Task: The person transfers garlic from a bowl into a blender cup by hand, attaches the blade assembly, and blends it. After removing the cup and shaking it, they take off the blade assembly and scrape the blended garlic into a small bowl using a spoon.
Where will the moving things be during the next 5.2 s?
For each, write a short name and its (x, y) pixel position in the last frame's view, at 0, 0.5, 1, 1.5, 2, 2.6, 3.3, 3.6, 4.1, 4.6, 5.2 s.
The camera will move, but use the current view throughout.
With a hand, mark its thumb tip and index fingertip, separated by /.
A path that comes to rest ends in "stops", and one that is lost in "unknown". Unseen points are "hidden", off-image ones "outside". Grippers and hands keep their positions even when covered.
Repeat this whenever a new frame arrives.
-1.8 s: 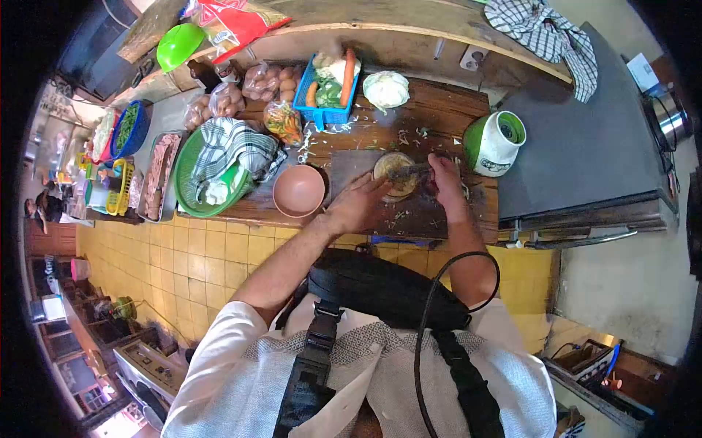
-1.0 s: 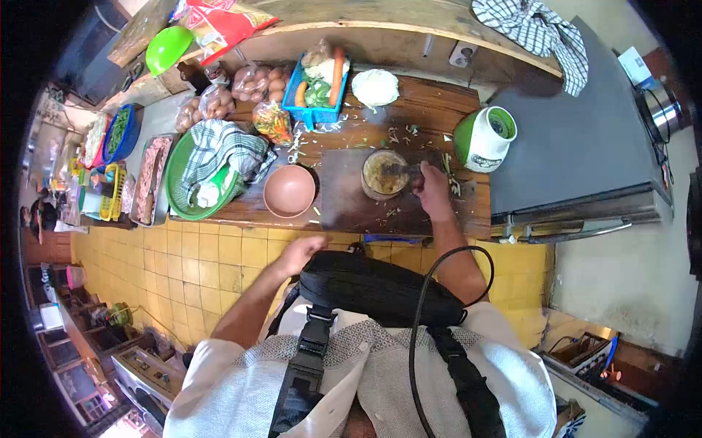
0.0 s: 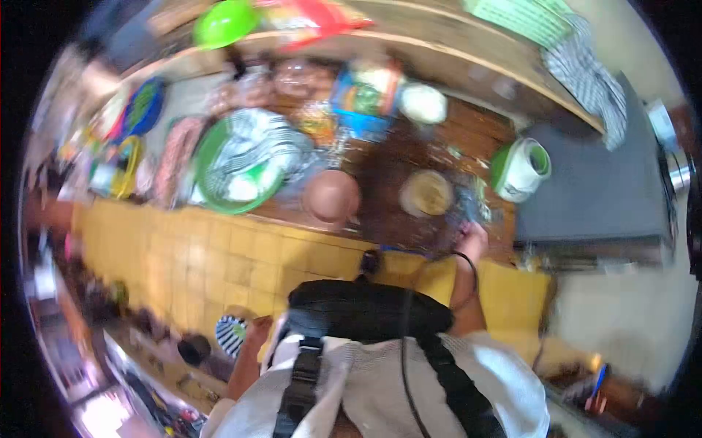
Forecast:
metal spoon: hidden hidden hidden hidden hidden hidden (76, 144) (67, 156) (82, 233) (64, 264) (128, 328)
left hand: (271, 321)/(271, 319) (238, 352)/(244, 355) (176, 325)/(183, 326) (153, 311)/(157, 311) (106, 297)/(108, 295) (97, 273)/(98, 274) (70, 238)/(72, 239) (76, 230)/(78, 229) (89, 213)/(90, 214) (105, 203)/(109, 203) (129, 229)/(136, 230)
right hand: (473, 221)/(470, 221) (375, 239)/(378, 243) (201, 251)/(208, 249) (110, 226)/(113, 225) (102, 220)/(104, 218) (72, 178)/(74, 179) (76, 144)/(77, 142) (66, 151)/(66, 151) (82, 228)/(82, 230) (61, 262)/(65, 262) (134, 299)/(132, 298)

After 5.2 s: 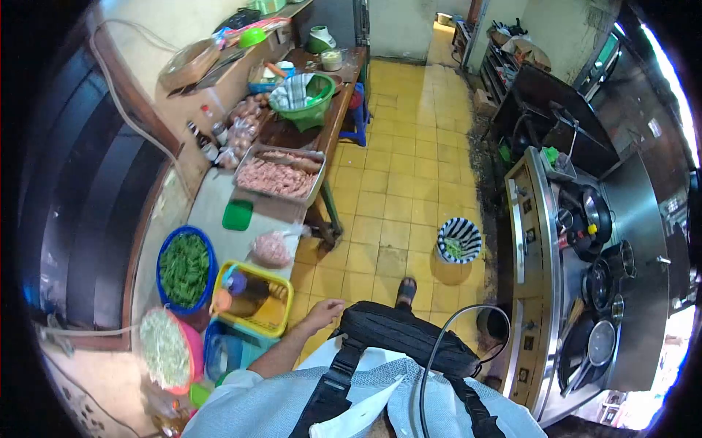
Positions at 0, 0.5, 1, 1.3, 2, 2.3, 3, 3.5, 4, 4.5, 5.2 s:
clear plastic blender cup: (331, 60) (331, 60) (331, 60) (331, 60) (329, 45) (331, 39) (334, 53) stops
small pink bowl: hidden (329, 84) (329, 84) (327, 87) (336, 64) stops
metal spoon: (477, 242) (477, 163) (421, 87) (356, 48) (328, 41) (332, 35) (336, 41) (330, 58) stops
left hand: (341, 304)/(343, 301) (375, 153)/(375, 154) (342, 83)/(332, 100) (330, 89)/(325, 97) (342, 69)/(340, 76) (343, 38)/(326, 51) (344, 47)/(326, 61) (342, 52)/(326, 53) (343, 59)/(326, 50) stops
right hand: (448, 348)/(447, 356) (475, 167)/(476, 171) (420, 89)/(418, 93) (355, 49)/(354, 53) (333, 42)/(331, 45) (335, 36)/(331, 39) (341, 40)/(334, 44) (331, 55)/(327, 58) (336, 58)/(334, 60) stops

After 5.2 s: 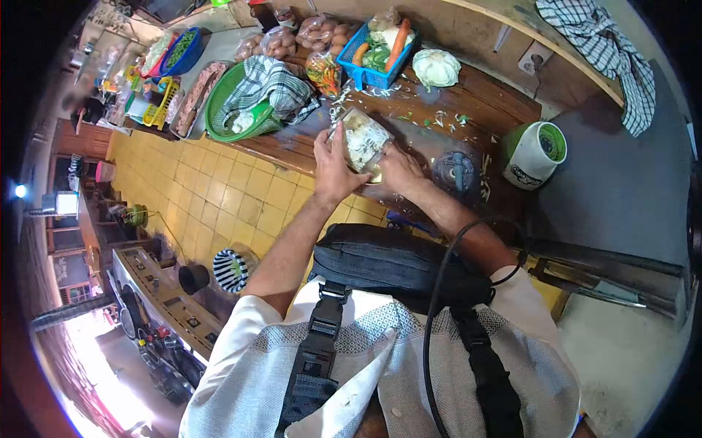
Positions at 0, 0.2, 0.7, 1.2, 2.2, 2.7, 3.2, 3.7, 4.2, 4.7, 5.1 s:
clear plastic blender cup: (361, 139) (362, 138) (346, 137) (335, 140) (330, 134) (356, 136) (356, 135) (362, 136) (362, 136) (354, 135) (352, 133)
metal spoon: (388, 154) (390, 153) (396, 158) (388, 159) (375, 142) (379, 145) hidden hidden hidden (371, 134) (370, 136)
left hand: (369, 171)/(337, 118) (365, 169)/(341, 116) (357, 168)/(319, 119) (352, 165)/(300, 125) (336, 150)/(298, 125) (362, 165)/(323, 114) (364, 166)/(332, 116) (375, 170)/(328, 118) (372, 172)/(326, 116) (358, 151)/(322, 118) (363, 149)/(329, 118)
right hand: (378, 164)/(372, 148) (393, 167)/(389, 155) (412, 172)/(404, 159) (402, 172)/(404, 169) (408, 164)/(396, 145) (385, 151)/(373, 141) (403, 160)/(389, 138) (379, 148)/(368, 136) (375, 167)/(363, 152) (385, 149)/(381, 139) (375, 138)/(379, 127)

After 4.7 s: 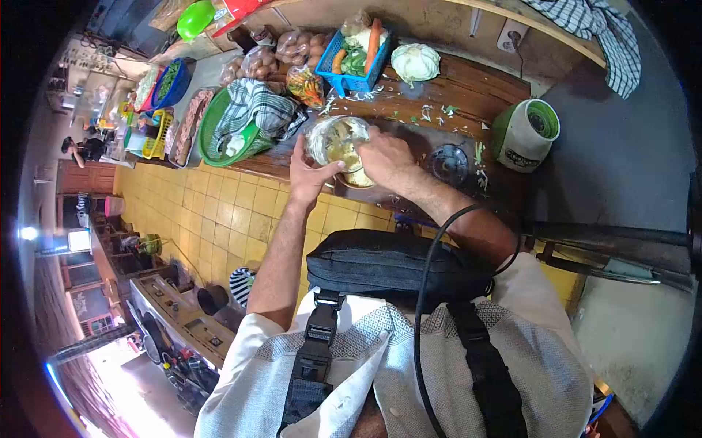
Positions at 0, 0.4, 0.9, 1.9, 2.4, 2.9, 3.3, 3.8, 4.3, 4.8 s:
left hand: (342, 159)/(305, 132) (345, 157)/(311, 131) (326, 161)/(303, 131) (341, 170)/(306, 125) (335, 153)/(304, 131) (332, 149)/(301, 133) (329, 152)/(311, 122) (341, 159)/(302, 122) (330, 151)/(301, 118) (360, 174)/(312, 128)
right hand: (369, 153)/(364, 144) (356, 144)/(359, 133) (365, 160)/(358, 144) (366, 168)/(353, 155) (362, 152)/(346, 140) (371, 148)/(361, 137) (362, 147)/(348, 141) (363, 136)/(352, 129) (362, 150)/(344, 139) (374, 148)/(367, 148)

